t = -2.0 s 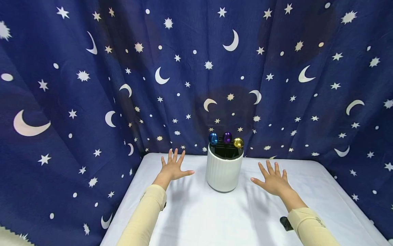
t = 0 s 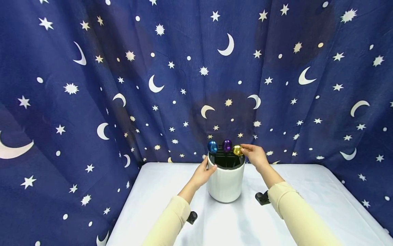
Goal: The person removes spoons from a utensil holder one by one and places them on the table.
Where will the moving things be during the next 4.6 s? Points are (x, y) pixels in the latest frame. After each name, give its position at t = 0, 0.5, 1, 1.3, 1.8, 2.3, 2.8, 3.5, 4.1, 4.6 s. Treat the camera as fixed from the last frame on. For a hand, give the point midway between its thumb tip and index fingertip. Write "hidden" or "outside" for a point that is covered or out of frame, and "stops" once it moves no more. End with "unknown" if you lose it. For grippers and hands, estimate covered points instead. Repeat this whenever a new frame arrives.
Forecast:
gold spoon with green handle: (238, 150) (239, 150) (241, 147) (244, 138) (266, 125) (268, 161) (255, 183) (257, 201) (259, 204) (260, 205)
right hand: (249, 147) (250, 149) (252, 147) (256, 133) (282, 117) (281, 149) (267, 172) (265, 188) (267, 193) (271, 173)

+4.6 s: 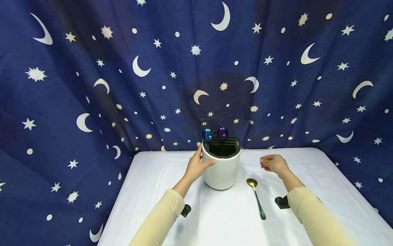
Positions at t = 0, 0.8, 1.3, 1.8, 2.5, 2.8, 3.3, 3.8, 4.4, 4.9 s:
purple spoon: (223, 133) (223, 133) (223, 133) (223, 134) (223, 132) (224, 128) (227, 121) (238, 108) (254, 108) (265, 122)
right hand: (268, 161) (243, 129) (234, 132) (232, 134) (233, 130) (234, 125) (239, 109) (254, 92) (271, 86) (280, 101)

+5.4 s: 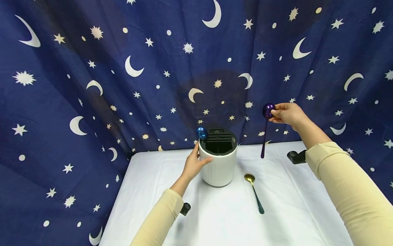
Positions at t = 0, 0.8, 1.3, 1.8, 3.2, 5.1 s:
purple spoon: (266, 129) (262, 143) (261, 153) (266, 163) (271, 182) (272, 194)
right hand: (278, 110) (278, 126) (277, 140) (278, 152) (279, 171) unknown

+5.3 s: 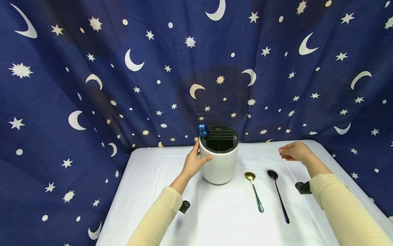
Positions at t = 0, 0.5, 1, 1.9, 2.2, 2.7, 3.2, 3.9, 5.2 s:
blue spoon: (203, 131) (203, 131) (203, 131) (203, 131) (203, 131) (203, 131) (203, 131) (202, 130) (213, 121)
right hand: (287, 153) (288, 130) (279, 115) (246, 115) (235, 118) (222, 123) (217, 126) (213, 128) (222, 114)

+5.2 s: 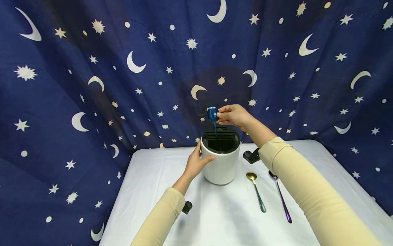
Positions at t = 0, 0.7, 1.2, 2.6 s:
blue spoon: (214, 122) (235, 103) (264, 85) (311, 120)
right hand: (224, 114) (246, 85) (279, 63) (327, 99)

